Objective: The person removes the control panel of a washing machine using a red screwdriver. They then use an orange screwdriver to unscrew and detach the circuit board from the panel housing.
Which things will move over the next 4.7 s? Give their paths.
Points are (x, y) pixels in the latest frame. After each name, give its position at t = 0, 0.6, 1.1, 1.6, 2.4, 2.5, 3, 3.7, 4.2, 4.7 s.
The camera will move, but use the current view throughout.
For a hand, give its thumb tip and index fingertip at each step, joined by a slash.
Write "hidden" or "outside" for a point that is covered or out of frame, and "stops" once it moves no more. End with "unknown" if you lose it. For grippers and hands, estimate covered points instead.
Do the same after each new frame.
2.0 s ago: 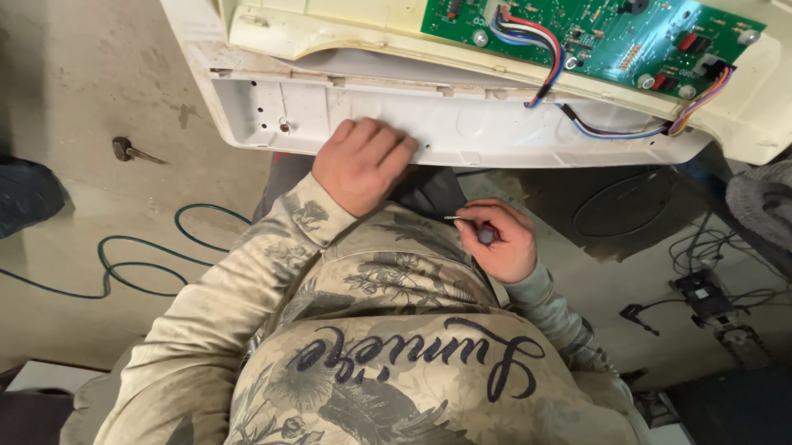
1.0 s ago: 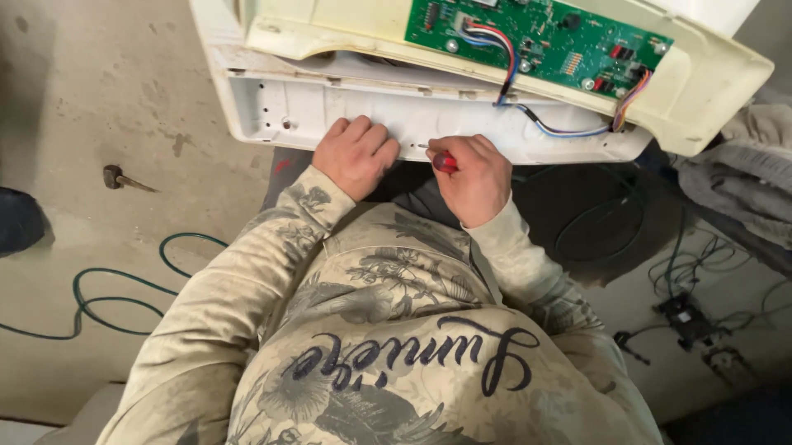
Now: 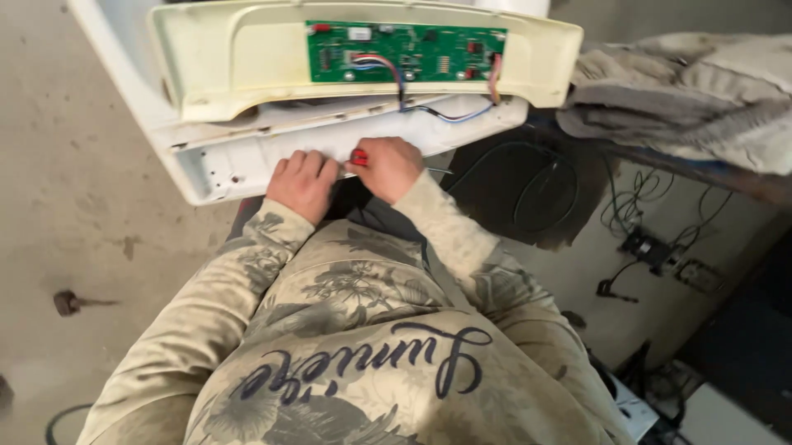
red-handled screwdriver: (359, 157) (361, 167) (505, 197) (542, 147) (540, 128) (538, 129) (534, 162) (537, 174) (566, 195) (589, 169)
left hand: (332, 180)/(332, 169) (356, 177)/(347, 165) (351, 167)/(348, 165) (351, 162)/(349, 160) (390, 161)/(396, 154) (436, 160)/(448, 147) (477, 131)/(483, 118) (473, 132)/(475, 116) (472, 132)/(477, 116) (475, 127)/(485, 115)
right hand: (346, 163)/(360, 158) (363, 180)/(370, 169) (486, 200)/(491, 198) (524, 142)/(538, 112) (525, 123)/(538, 95) (523, 123)/(532, 100) (519, 159)/(525, 128) (523, 172)/(522, 151) (554, 201)/(564, 191) (589, 189)/(622, 172)

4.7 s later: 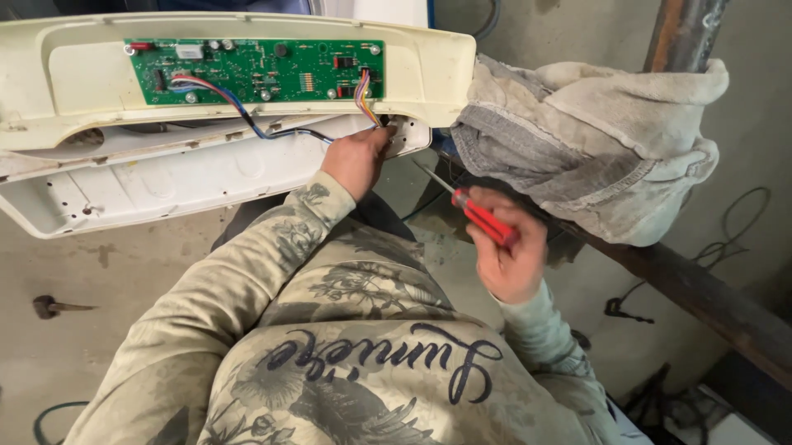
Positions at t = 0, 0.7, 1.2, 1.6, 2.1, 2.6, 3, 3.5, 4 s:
red-handled screwdriver: (468, 204) (429, 156) (423, 157) (393, 165) (370, 167) (383, 167) (386, 160) (393, 166) (387, 169)
left hand: (379, 149)/(391, 136) (390, 146)/(394, 140) (388, 145)/(397, 136) (389, 144)/(398, 137) (392, 145)/(397, 140) (373, 176)/(382, 146) stops
right hand: (472, 226)/(499, 210) (451, 179)/(476, 159) (443, 174)/(467, 156) (414, 185)/(425, 157) (408, 196)/(412, 177) (418, 188)/(428, 175) (422, 181)/(435, 171) (422, 180)/(440, 173) (431, 198)/(417, 169)

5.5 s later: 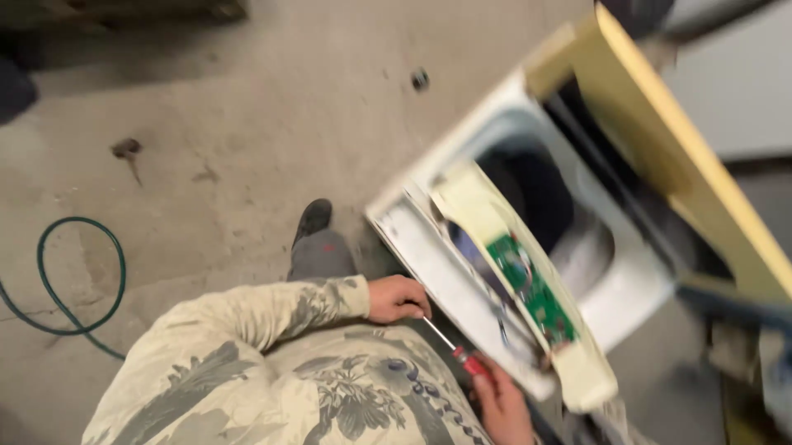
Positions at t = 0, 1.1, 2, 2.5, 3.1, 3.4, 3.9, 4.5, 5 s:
red-handled screwdriver: (460, 355) outside outside hidden hidden hidden hidden hidden hidden
short orange-handled screwdriver: hidden outside outside (408, 312) (543, 393) (551, 387) (546, 380) (540, 378) (531, 385)
left hand: (419, 316)/(425, 314) outside outside (233, 186)/(246, 172) (385, 199)/(388, 181) (385, 199)/(388, 185) (383, 202)/(389, 183) (380, 216)/(388, 181) (381, 249)/(390, 174)
right hand: (479, 376)/(476, 358) outside outside (405, 318)/(428, 314) (528, 397)/(549, 391) (534, 397)/(553, 389) (536, 396)/(551, 384) (527, 392)/(542, 385) (523, 403)/(535, 398)

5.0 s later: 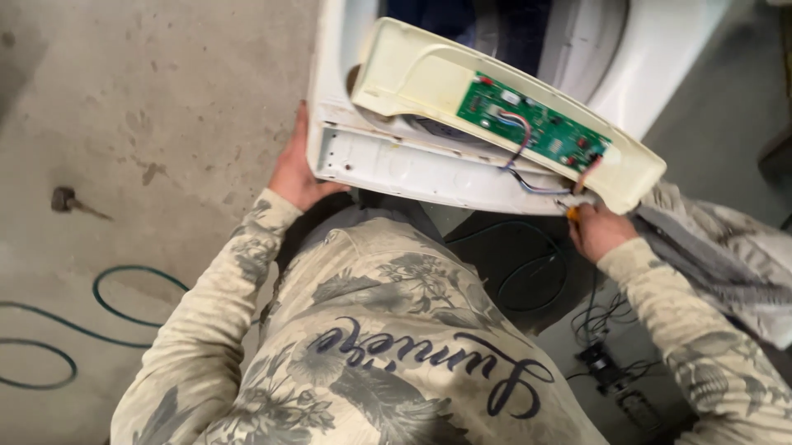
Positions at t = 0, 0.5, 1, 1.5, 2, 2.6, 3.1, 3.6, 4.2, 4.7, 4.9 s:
right hand: (569, 227)/(580, 215) (570, 220)/(584, 225) (566, 215)/(574, 214) (572, 224)/(581, 206) (567, 218)/(573, 219) (564, 220)/(568, 217) (564, 226)/(578, 213) (575, 208)/(580, 209) (570, 213)/(587, 209) (583, 203)/(577, 210) (568, 222)/(575, 205)

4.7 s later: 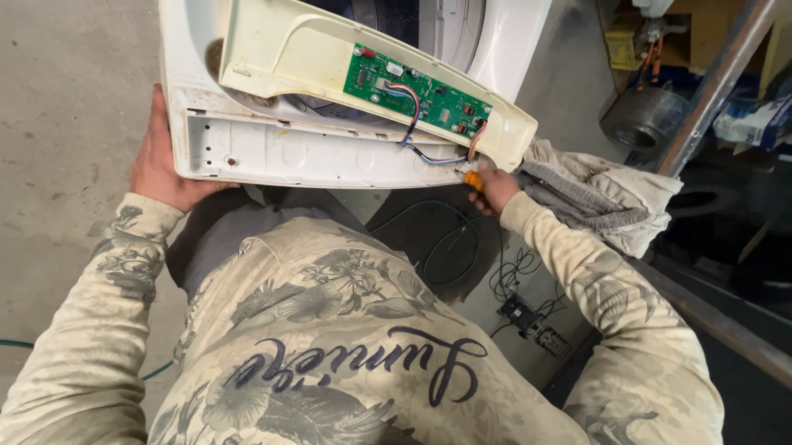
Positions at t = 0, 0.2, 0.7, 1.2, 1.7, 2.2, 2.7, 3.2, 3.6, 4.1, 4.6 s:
left hand: (241, 188)/(150, 86) (241, 188)/(152, 89) (202, 145)/(157, 88) (173, 83)/(144, 45) (183, 78)/(147, 47) (184, 87)/(153, 53) (208, 48)/(154, 60) (207, 54)/(158, 61) (205, 52)/(154, 41) (210, 55)/(170, 49) (193, 49)/(167, 46)
right hand: (479, 169)/(475, 177) (469, 189)/(473, 172) (470, 192)/(474, 173) (467, 184)/(482, 168) (482, 172)/(487, 159) (478, 180)/(483, 168) (475, 174)/(479, 164) (476, 174)/(480, 165) (477, 175)/(481, 165) (469, 193)/(474, 185) (467, 194)/(474, 173)

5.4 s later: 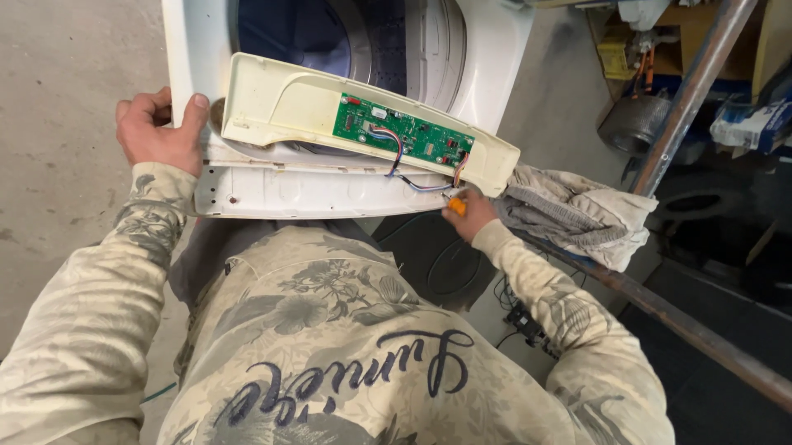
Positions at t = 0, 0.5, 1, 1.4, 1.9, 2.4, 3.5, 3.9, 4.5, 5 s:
short orange-handled screwdriver: (455, 205) (455, 208) (457, 199) (277, 227) (240, 219) (235, 205) (209, 212) (219, 216) (226, 210) (260, 201)
left hand: (199, 107)/(174, 104) (199, 107)/(177, 108) (203, 94)/(170, 91) (203, 108)/(165, 97) (201, 105)/(157, 69) (205, 106)/(159, 67) stops
right hand: (452, 207)/(461, 199) (454, 195)/(455, 204) (456, 191)/(457, 202) (273, 238)/(277, 209) (239, 232)/(233, 201) (247, 223)/(221, 205) (220, 230)/(217, 213) (223, 230)/(220, 199) (235, 229)/(235, 211) (261, 209)/(274, 194)

